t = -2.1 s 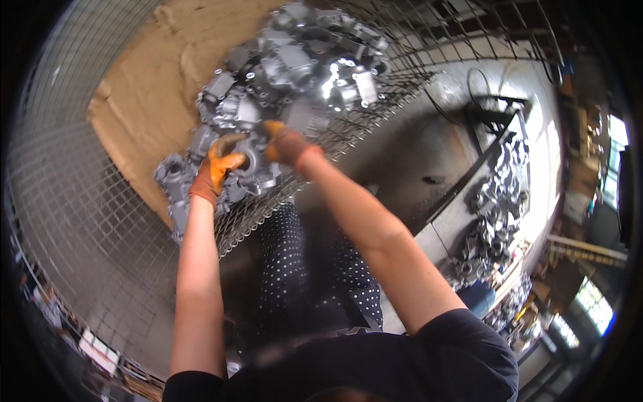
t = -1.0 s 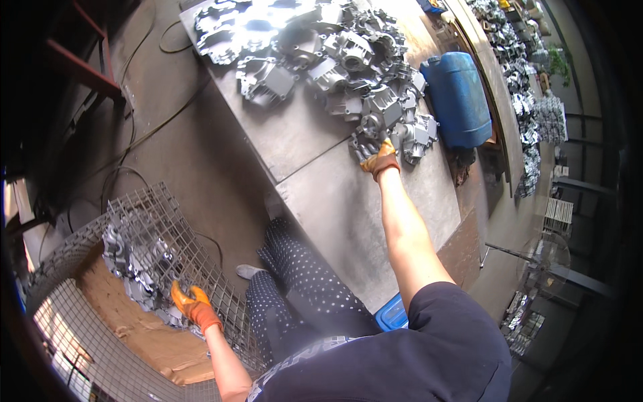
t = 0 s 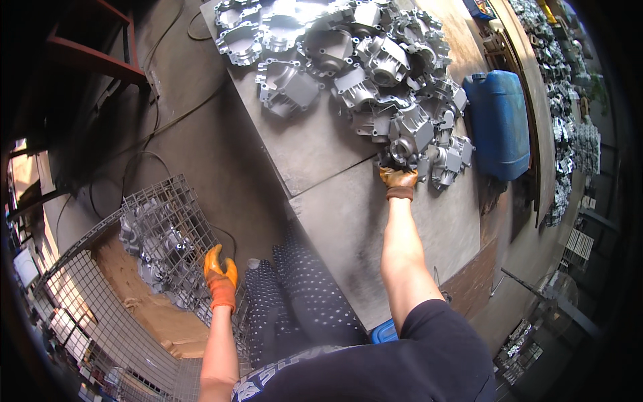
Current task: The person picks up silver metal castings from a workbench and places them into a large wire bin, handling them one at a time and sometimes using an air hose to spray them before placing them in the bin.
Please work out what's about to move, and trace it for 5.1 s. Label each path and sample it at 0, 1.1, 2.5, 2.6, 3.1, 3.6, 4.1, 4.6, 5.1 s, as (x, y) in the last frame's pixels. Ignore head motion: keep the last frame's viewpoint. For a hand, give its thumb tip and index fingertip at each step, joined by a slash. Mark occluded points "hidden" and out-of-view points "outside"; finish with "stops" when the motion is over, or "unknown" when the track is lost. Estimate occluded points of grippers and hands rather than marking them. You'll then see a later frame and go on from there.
silver metal casting: (409, 134) (155, 294) (173, 295) (173, 295) hidden hidden hidden hidden hidden
silver metal casting: hidden (406, 162) (406, 162) (406, 162) (401, 167) (367, 180) (349, 193) (333, 191) (164, 294)
left hand: (227, 260)/(220, 247) (162, 318)/(160, 302) (174, 302)/(165, 302) (170, 294)/(158, 292) (343, 185)/(339, 174) (340, 180)/(332, 180) (322, 183)/(329, 189) (331, 192)/(326, 179) (171, 310)/(165, 297)
right hand: (411, 155)/(405, 147) (181, 288)/(177, 278) (387, 201)/(400, 196) (402, 186)/(420, 178) (430, 156)/(422, 160) (391, 185)/(395, 172) (365, 198)/(357, 199) (353, 182)/(348, 178) (174, 299)/(166, 277)

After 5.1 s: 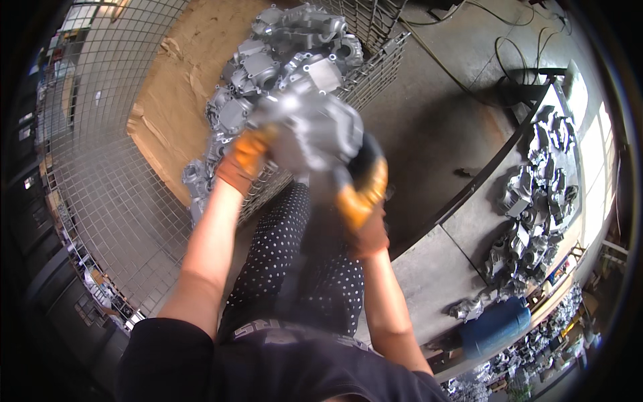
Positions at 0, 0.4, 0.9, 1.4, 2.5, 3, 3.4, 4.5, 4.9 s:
silver metal casting: (309, 131) (241, 123) (237, 121) hidden hidden hidden hidden hidden hidden
silver metal casting: (534, 252) (534, 252) (534, 252) (530, 245) (495, 233) (212, 144) (181, 136) (190, 133) (190, 133)
left hand: (258, 136)/(274, 119) (217, 130)/(228, 115) (234, 113)/(220, 92) (326, 143)/(338, 117) (488, 225)/(480, 187) (198, 148)/(190, 127) (185, 136)/(168, 129) (249, 115)/(239, 101) (386, 166)/(393, 145)
right hand: (346, 171)/(368, 144) (361, 222)/(376, 212) (435, 259)/(437, 256) (527, 254)/(518, 261) (484, 251)/(485, 237) (280, 145)/(287, 121) (277, 134)/(284, 123) (280, 127)/(287, 115) (491, 248)/(489, 244)

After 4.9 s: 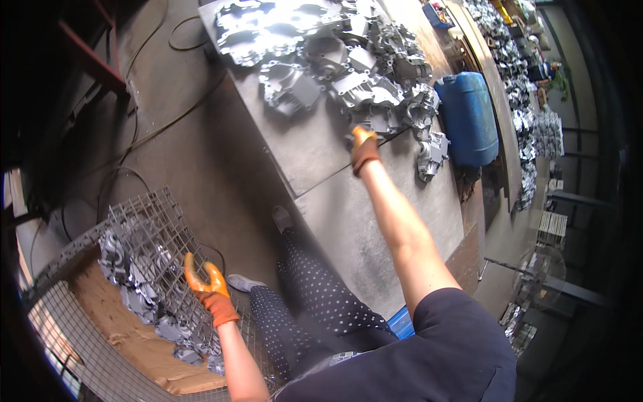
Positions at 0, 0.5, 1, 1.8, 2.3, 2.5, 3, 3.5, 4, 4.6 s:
silver metal casting: (353, 90) (347, 97) (363, 97) (327, 140) (179, 339) (191, 387) (199, 360) (199, 346) (164, 336) hidden
left hand: (205, 265)/(187, 256) (245, 246)/(232, 230) (347, 125)/(334, 88) (295, 159)/(294, 128) (182, 369)/(142, 357) (195, 392)/(173, 370) (204, 369)/(206, 363) (206, 348)/(207, 350) (173, 332)/(161, 334) (323, 127)/(321, 108)
right hand: (355, 127)/(349, 129) (376, 100)/(387, 110) (378, 115)/(381, 113) (349, 150)/(348, 140) (197, 340)/(175, 295) (194, 373)/(169, 354) (189, 321)/(180, 315) (192, 328)/(186, 319) (181, 294)/(181, 289) (376, 131)/(366, 138)

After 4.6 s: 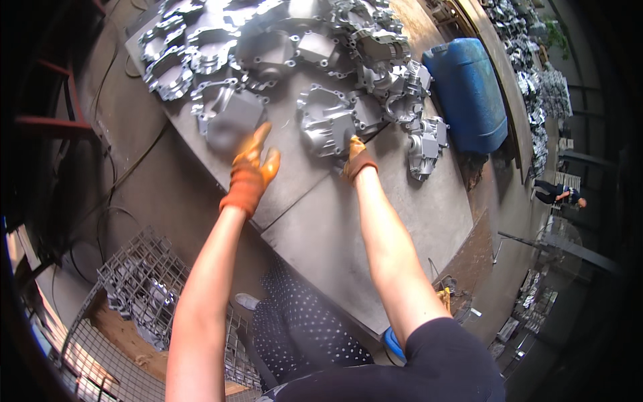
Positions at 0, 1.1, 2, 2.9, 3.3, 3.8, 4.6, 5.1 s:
silver metal casting: (328, 123) (308, 248) outside (215, 391) (220, 352) (217, 380) hidden hidden
left hand: (272, 152)/(266, 128) (261, 274)/(273, 259) outside (218, 391)/(217, 381) (224, 359)/(234, 348) (219, 377)/(220, 385) (179, 183)/(165, 173) (206, 105)/(198, 110)
right hand: (351, 131)/(343, 139) (379, 280)/(393, 256) outside (213, 392)/(198, 385) (303, 360)/(300, 347) (324, 347)/(326, 330) (357, 295)/(354, 281) (268, 118)/(272, 123)

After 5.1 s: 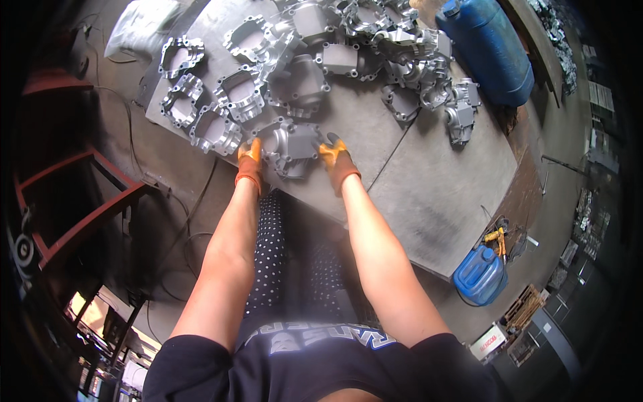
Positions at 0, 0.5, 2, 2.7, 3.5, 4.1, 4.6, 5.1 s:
silver metal casting: (289, 147) (283, 155) (295, 345) (281, 330) hidden hidden hidden hidden
silver metal casting: hidden hidden hidden hidden (399, 25) (421, 43) (512, 158) (503, 292)
left hand: (257, 137)/(249, 139) (262, 155)/(254, 146) (390, 319)/(385, 306) (344, 213)/(340, 193) (397, 37)/(385, 4) (425, 49)/(421, 41) (530, 131)/(529, 131) (529, 295)/(538, 284)
right hand: (322, 139)/(323, 135) (294, 161)/(307, 148) (285, 348)/(282, 339) (289, 332)/(287, 328) (350, 314)/(346, 312) (365, 299)/(367, 297) (442, 234)/(431, 219) (469, 306)/(476, 295)

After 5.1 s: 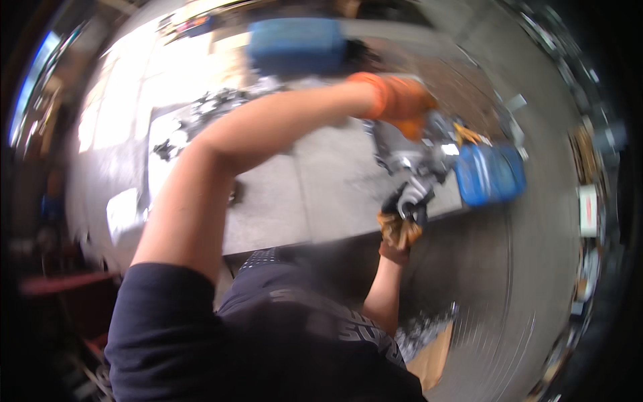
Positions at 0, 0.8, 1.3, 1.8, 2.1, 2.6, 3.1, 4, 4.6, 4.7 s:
silver metal casting: (414, 161) (476, 296) (437, 326) (402, 366) (369, 369) (351, 357) (380, 347) hidden hidden hidden
left hand: (412, 133)/(421, 117) (476, 261)/(475, 272) (447, 297)/(444, 297) (449, 328)/(436, 322) (404, 279)/(398, 268) (386, 256)/(385, 250) (474, 242)/(478, 238) (345, 149)/(347, 147) (309, 193)/(306, 192) (308, 190)/(305, 189)
right hand: (422, 204)/(414, 190) (473, 324)/(501, 320) (433, 365)/(454, 351) (394, 384)/(402, 369) (368, 382)/(369, 374) (344, 357)/(338, 357) (379, 352)/(379, 349) (389, 258)/(386, 262) (259, 153)/(260, 152) (264, 154)/(266, 152)

